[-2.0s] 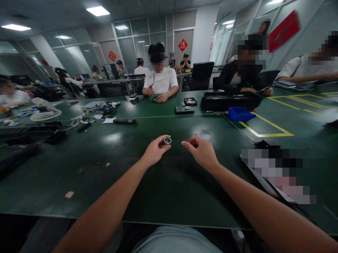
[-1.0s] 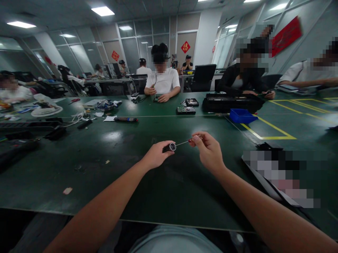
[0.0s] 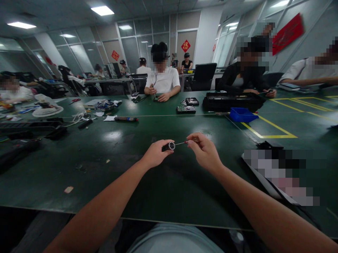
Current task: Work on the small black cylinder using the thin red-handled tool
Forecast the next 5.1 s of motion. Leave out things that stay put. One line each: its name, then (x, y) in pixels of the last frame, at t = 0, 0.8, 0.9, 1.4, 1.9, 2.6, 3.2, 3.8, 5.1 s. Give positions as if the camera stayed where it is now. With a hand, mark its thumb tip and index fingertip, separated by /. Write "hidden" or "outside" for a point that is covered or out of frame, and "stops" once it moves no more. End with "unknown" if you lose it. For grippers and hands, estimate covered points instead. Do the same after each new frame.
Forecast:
right hand: (188, 140)/(186, 140) (191, 137)/(188, 139) (192, 136)/(188, 139) (195, 131)/(193, 137) (192, 134)/(189, 138) (190, 137)/(187, 141) (189, 139)/(187, 141) (194, 133)/(191, 140) (190, 137)/(188, 141)

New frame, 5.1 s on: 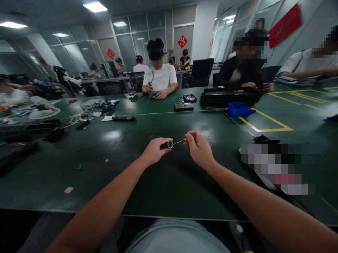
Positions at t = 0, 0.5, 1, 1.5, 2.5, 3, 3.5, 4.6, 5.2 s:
small black cylinder with silver rim: (167, 145) (168, 145) (167, 145) (168, 144) (168, 145) (167, 144) (168, 144) (168, 146) (159, 140)
left hand: (170, 149)/(173, 141) (171, 149)/(173, 141) (171, 149)/(173, 141) (171, 149)/(173, 140) (171, 149)/(174, 141) (171, 148)/(173, 139) (171, 149)/(174, 140) (170, 151)/(173, 142) (163, 133)/(163, 132)

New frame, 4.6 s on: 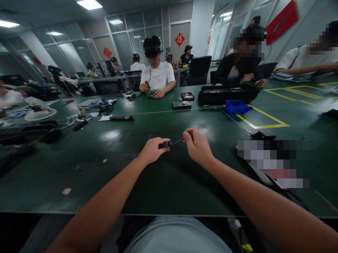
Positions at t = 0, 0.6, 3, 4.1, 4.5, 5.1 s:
small black cylinder with silver rim: (166, 145) (157, 139) hidden hidden hidden hidden
left hand: (168, 149)/(171, 140) (161, 132)/(161, 131) unknown
right hand: (185, 133)/(183, 136) (180, 134)/(183, 139) (178, 138)/(179, 141) stops

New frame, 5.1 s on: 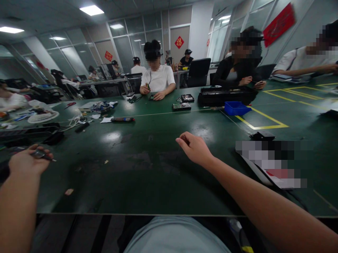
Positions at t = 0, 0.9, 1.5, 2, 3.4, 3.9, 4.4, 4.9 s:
right hand: (177, 139)/(179, 142) (176, 141)/(176, 143) (184, 133)/(182, 133) (184, 134)/(181, 134) (185, 132)/(182, 134) (190, 126)/(187, 133) (186, 130)/(184, 135) (183, 136)/(180, 137)

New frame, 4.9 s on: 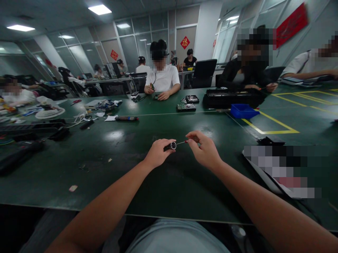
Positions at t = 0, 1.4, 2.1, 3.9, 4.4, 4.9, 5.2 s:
small black cylinder with silver rim: (171, 146) (171, 146) (171, 147) hidden hidden (54, 149) (111, 132)
thin red-handled screwdriver: (186, 141) (191, 139) (195, 141) hidden hidden hidden (195, 147)
left hand: (174, 150)/(177, 140) (174, 150)/(177, 142) (179, 149)/(177, 148) unknown
right hand: (189, 138)/(186, 139) (196, 130)/(193, 135) (197, 131)/(193, 133) (191, 133)/(192, 144) (199, 130)/(197, 135) (195, 131)/(196, 137) (190, 135)/(187, 136)

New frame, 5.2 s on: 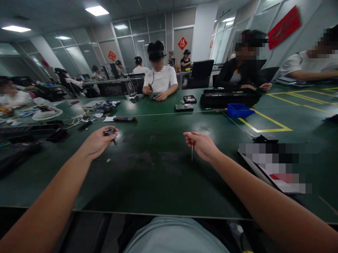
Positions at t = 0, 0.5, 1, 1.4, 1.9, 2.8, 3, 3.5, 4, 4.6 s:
small black cylinder with silver rim: (109, 132) (168, 143) (171, 146) (171, 146) (171, 146) (169, 145) (168, 144) (167, 144) (169, 144) (171, 145)
thin red-handled screwdriver: (192, 146) (187, 145) (189, 138) (188, 137) (188, 138) (187, 138) (186, 139) (185, 140) (185, 138) (190, 136)
left hand: (117, 137)/(116, 129) (171, 150)/(173, 141) (174, 152)/(176, 142) (173, 151)/(176, 141) (173, 151)/(176, 140) (172, 150)/(175, 139) (171, 149)/(174, 139) (170, 148)/(172, 138) (172, 147)/(173, 137) (174, 149)/(176, 139)
right hand: (187, 134)/(184, 135) (186, 130)/(184, 139) (194, 127)/(190, 134) (194, 127)/(190, 132) (193, 129)/(190, 133) (190, 132)/(187, 133) (190, 133)/(185, 136) (188, 134)/(183, 136) (190, 131)/(186, 135) (195, 128)/(191, 133)

